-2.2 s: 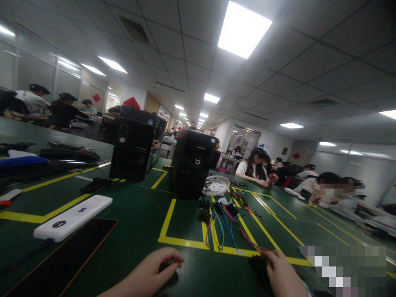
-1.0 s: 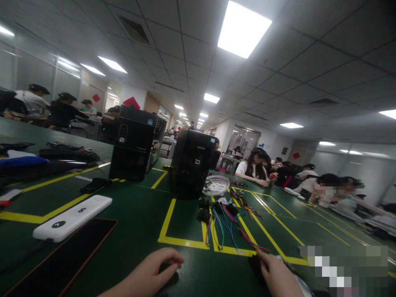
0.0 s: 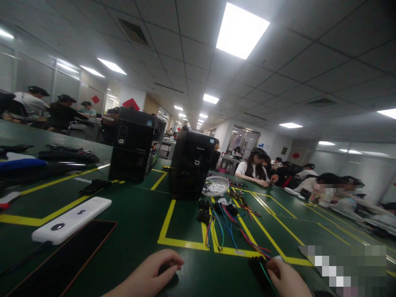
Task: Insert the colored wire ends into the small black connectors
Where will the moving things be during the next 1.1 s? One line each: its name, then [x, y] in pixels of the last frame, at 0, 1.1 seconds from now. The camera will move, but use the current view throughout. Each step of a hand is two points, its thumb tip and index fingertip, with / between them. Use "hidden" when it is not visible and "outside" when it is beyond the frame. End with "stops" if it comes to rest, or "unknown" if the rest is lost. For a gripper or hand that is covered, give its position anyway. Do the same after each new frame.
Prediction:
black connector socket with colored wires: [259, 270] [205, 270]
right hand: [273, 269]/[265, 271] [214, 280]/[210, 270]

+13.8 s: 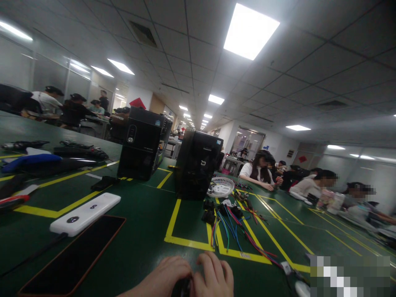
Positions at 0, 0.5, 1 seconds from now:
small black relay block: [181, 288] [179, 270] [178, 282]
left hand: outside/[191, 287] [177, 288]/[189, 266] outside/[190, 275]

